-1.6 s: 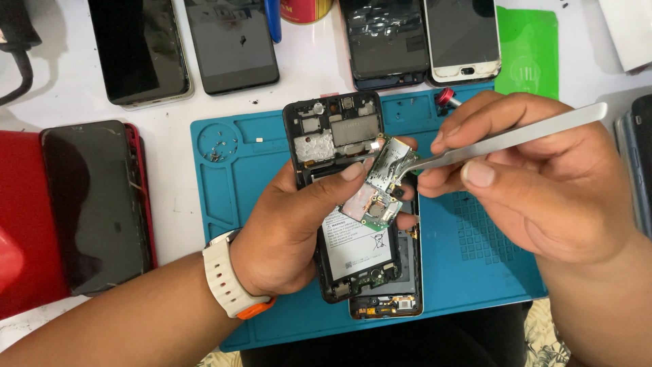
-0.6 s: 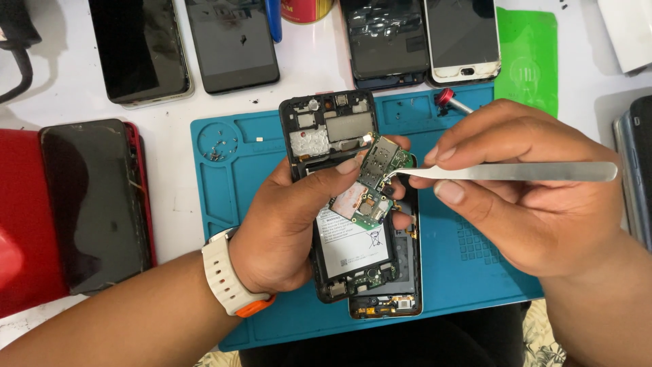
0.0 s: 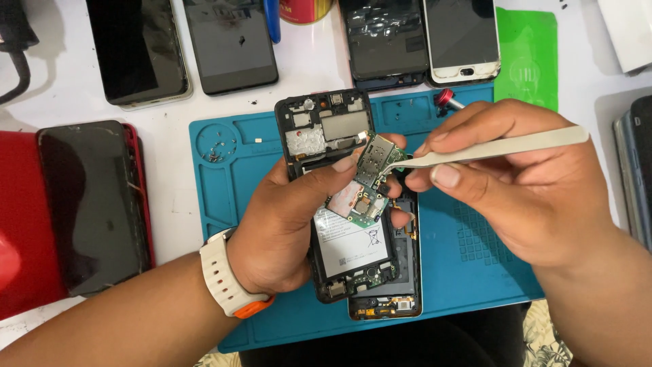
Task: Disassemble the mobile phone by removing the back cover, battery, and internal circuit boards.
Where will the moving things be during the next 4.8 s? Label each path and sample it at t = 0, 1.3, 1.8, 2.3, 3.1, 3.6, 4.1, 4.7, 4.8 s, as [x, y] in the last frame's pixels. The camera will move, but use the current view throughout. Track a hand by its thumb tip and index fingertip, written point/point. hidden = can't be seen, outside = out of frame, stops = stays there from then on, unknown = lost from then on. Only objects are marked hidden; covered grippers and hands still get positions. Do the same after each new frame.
black phone frame: [336, 195] [352, 210] [354, 212] [345, 201] [341, 198] stops
green main circuit board: [369, 181] [378, 206] [381, 210] [376, 197] [382, 201] [385, 197] [391, 207] [397, 215] [396, 215]
metal tweezers: [487, 150] [496, 163] [475, 145] [474, 151] [496, 125] [440, 169] stops
Infinix battery: [345, 224] [353, 234] [354, 239] [350, 231] [346, 224] [346, 221] [344, 227] [347, 231] [348, 231]
small green charging board: [369, 276] [362, 302] [361, 299] [364, 282] [364, 279] [367, 274] [369, 283] stops
left hand: [356, 160]/[399, 142] [373, 183]/[412, 173] [377, 187]/[401, 176] [373, 175]/[404, 161] [372, 183]/[394, 149] [371, 183]/[394, 145] [370, 195]/[399, 148] [374, 208]/[405, 153] [373, 208]/[408, 157]
right hand: [440, 172]/[440, 147] [445, 191]/[442, 176] [440, 182]/[431, 165] [435, 187]/[423, 170] [468, 154]/[456, 138] [414, 198]/[420, 203] [425, 198]/[428, 200] [423, 201]/[400, 177] [422, 203]/[405, 188]

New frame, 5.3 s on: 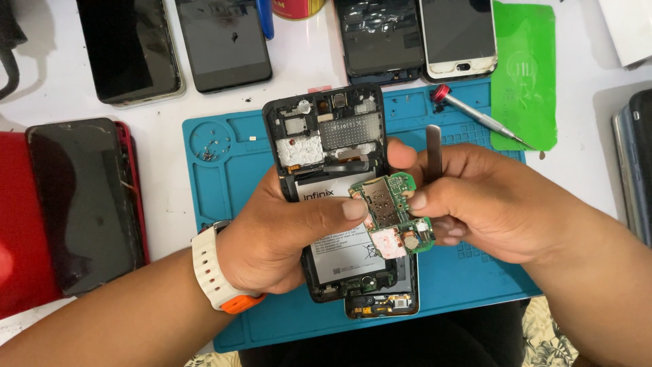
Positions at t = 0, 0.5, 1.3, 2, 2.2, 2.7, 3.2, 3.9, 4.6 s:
black phone frame: [332, 194] [335, 192] [333, 189] [307, 163] [308, 164] [311, 169] [311, 174] stops
green main circuit board: [390, 214] [391, 212] [392, 207] [355, 150] [355, 148] [363, 163] [364, 173] [362, 176] [363, 184]
metal tweezers: [434, 165] [431, 162] [435, 160] [474, 135] [446, 169] [520, 137] [511, 127] [506, 157] [469, 133]
Infinix battery: [340, 230] [344, 229] [343, 223] [317, 186] [319, 186] [322, 195] [322, 198] stops
small green charging board: [367, 283] [368, 279] [369, 276] [356, 245] [361, 240] [363, 248] [357, 254] [355, 255] [358, 260]
left hand: [365, 207]/[396, 152] [371, 203]/[400, 148] [364, 201]/[387, 145] [314, 144]/[337, 83] [314, 143]/[341, 84] [339, 162]/[360, 101] [344, 171]/[365, 110] [347, 169]/[360, 111] [346, 172]/[370, 114]
right hand: [415, 200]/[396, 187] [413, 200]/[398, 202] [415, 195]/[411, 204] [432, 158]/[429, 169] [408, 196]/[410, 208] [554, 104]/[476, 147] [473, 160]/[464, 135] [429, 176]/[447, 155] [430, 173]/[435, 144]

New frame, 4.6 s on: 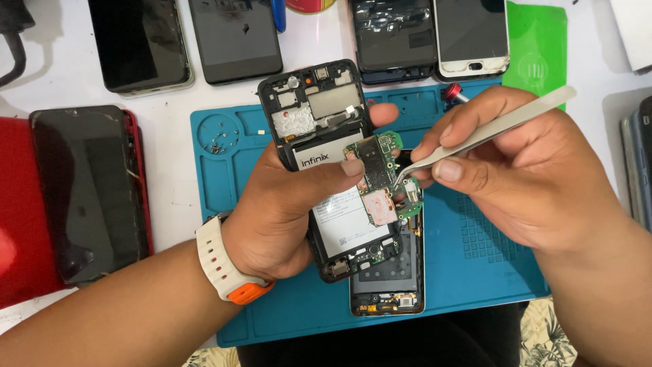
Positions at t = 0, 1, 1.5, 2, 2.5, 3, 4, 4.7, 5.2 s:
black phone frame: [331, 171] [310, 164] [309, 163] [297, 162] [286, 151] [289, 156] [307, 158] [311, 164] [320, 175]
green main circuit board: [382, 178] [429, 118] [401, 198] [396, 199] stops
metal tweezers: [487, 131] [557, 99] [463, 146] [427, 198] [411, 189] [417, 198] [391, 238] [421, 273] [447, 249]
Infinix battery: [339, 197] [321, 185] [318, 182] [314, 177] [309, 168] [311, 172] [319, 178] [325, 171] [351, 175]
small green charging board: [373, 256] [354, 246] [354, 245] [356, 235] [353, 219] [354, 225] [346, 242] [353, 241] [360, 255]
left hand: [365, 166]/[387, 109] [261, 107]/[370, 108] [238, 99]/[359, 110] [208, 108]/[346, 117] [205, 120]/[329, 108] [202, 118]/[338, 111] [214, 94]/[363, 123] [234, 86]/[344, 103] [259, 91]/[373, 132]
right hand: [445, 170]/[451, 141] [464, 136]/[520, 117] [426, 173]/[448, 161] [422, 210]/[405, 201] [416, 203]/[415, 206] [428, 201]/[440, 214] [414, 246]/[406, 253] [413, 279]/[405, 252] [446, 240]/[463, 250]

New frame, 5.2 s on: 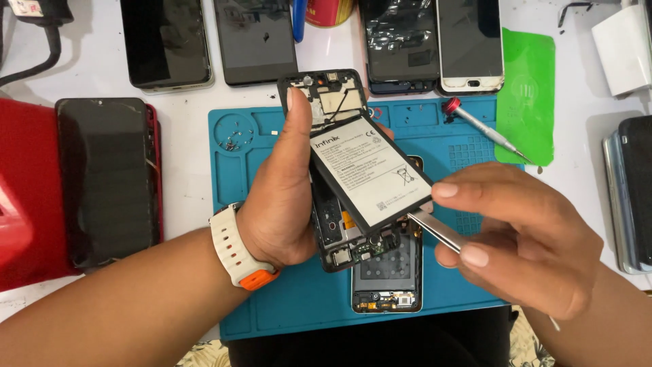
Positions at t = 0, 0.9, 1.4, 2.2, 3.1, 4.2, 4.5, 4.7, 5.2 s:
black phone frame: [339, 171] [343, 175] [346, 180] [299, 148] [313, 156] [326, 159] [327, 160] [331, 162] [337, 167]
metal tweezers: [453, 243] [543, 187] [523, 164] [586, 265] [473, 293] [416, 223] [411, 224] [410, 226] [409, 236]
Infinix battery: [369, 172] [390, 190] [410, 165] [480, 242] [395, 254] stops
small green charging board: [374, 247] [372, 253] [372, 258] [359, 213] [362, 227] [369, 235] [367, 237] [366, 240] [367, 248]
left hand: [291, 92]/[389, 136] [281, 102]/[398, 141] [284, 108]/[402, 134] [211, 109]/[326, 97] [230, 101]/[355, 108] [252, 100]/[382, 120] [254, 100]/[383, 120] [256, 99]/[387, 122] [269, 101]/[397, 134]
right hand: [451, 237]/[469, 242] [519, 204]/[518, 184] [555, 151]/[540, 143] [616, 276]/[602, 254] [469, 313]/[470, 307] [428, 229]/[408, 211] [422, 227]/[409, 205] [421, 228]/[412, 210] [426, 231]/[413, 220]

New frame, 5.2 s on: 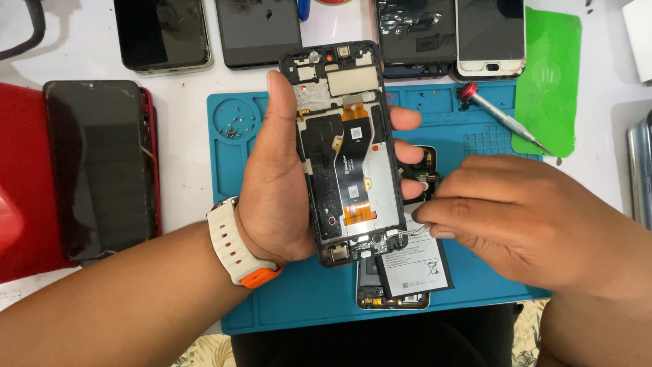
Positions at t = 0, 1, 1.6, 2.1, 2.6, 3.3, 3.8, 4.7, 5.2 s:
black phone frame: [345, 155] [343, 152] [342, 152] [326, 142] [330, 147] [357, 171] [357, 169] [335, 150] [336, 148]
metal tweezers: [421, 229] [419, 225] [423, 224] [423, 195] [426, 196] [414, 245] [415, 240] [425, 228] [428, 225]
small green charging board: [378, 244] [379, 240] [386, 233] [396, 204] [396, 220] [382, 260] [384, 255] [382, 227] [383, 225]
left hand: [272, 81]/[412, 119] [264, 80]/[407, 112] [263, 82]/[402, 109] [234, 92]/[364, 96] [235, 97]/[376, 100] [291, 89]/[420, 143] [283, 84]/[417, 137] [243, 82]/[387, 102] [244, 83]/[389, 102]
right hand: [439, 225]/[426, 213] [434, 223]/[427, 206] [426, 227]/[412, 197] [433, 196]/[432, 184] [438, 198]/[434, 181] [422, 241]/[422, 231] [432, 229]/[422, 226] [432, 235]/[424, 211] [432, 225]/[434, 211]

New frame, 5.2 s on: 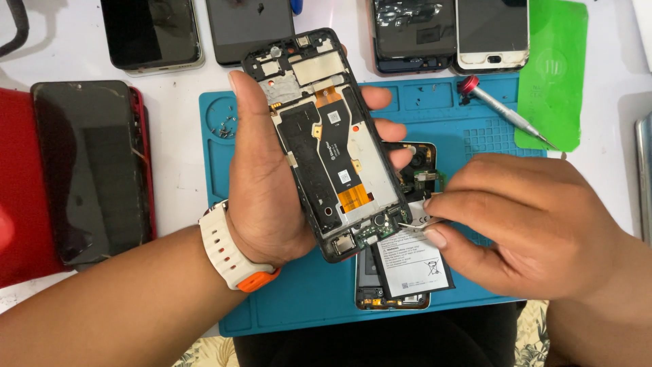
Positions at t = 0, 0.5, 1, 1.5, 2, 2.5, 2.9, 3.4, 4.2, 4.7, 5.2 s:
black phone frame: [329, 147] [312, 135] [317, 138] [317, 136] [334, 150] [338, 153] [345, 160] [340, 154] [350, 165] [340, 155] [321, 142]
metal tweezers: [426, 225] [421, 205] [418, 205] [447, 196] [403, 212] [402, 216] [400, 226] [403, 220] [403, 230] [410, 231] [425, 289]
small green charging board: [379, 226] [375, 206] [372, 228] [369, 223] [371, 238] [371, 242] [371, 250] [372, 243] [373, 256] [381, 269] [381, 269]
left hand: [231, 80]/[384, 98] [210, 80]/[358, 83] [218, 84]/[381, 94] [222, 84]/[379, 95] [255, 83]/[404, 118] [260, 84]/[408, 121] [272, 89]/[416, 130] [265, 80]/[409, 121] [281, 93]/[421, 141] [263, 79]/[409, 123] [230, 74]/[383, 101]
right hand: [430, 225]/[433, 210] [427, 200]/[437, 191] [433, 212]/[435, 193] [445, 197]/[429, 194] [436, 205]/[419, 205] [431, 206]/[417, 204] [438, 200]/[414, 219] [440, 211]/[417, 209] [440, 214]/[420, 219] [437, 222]/[420, 218] [411, 288]/[403, 259]

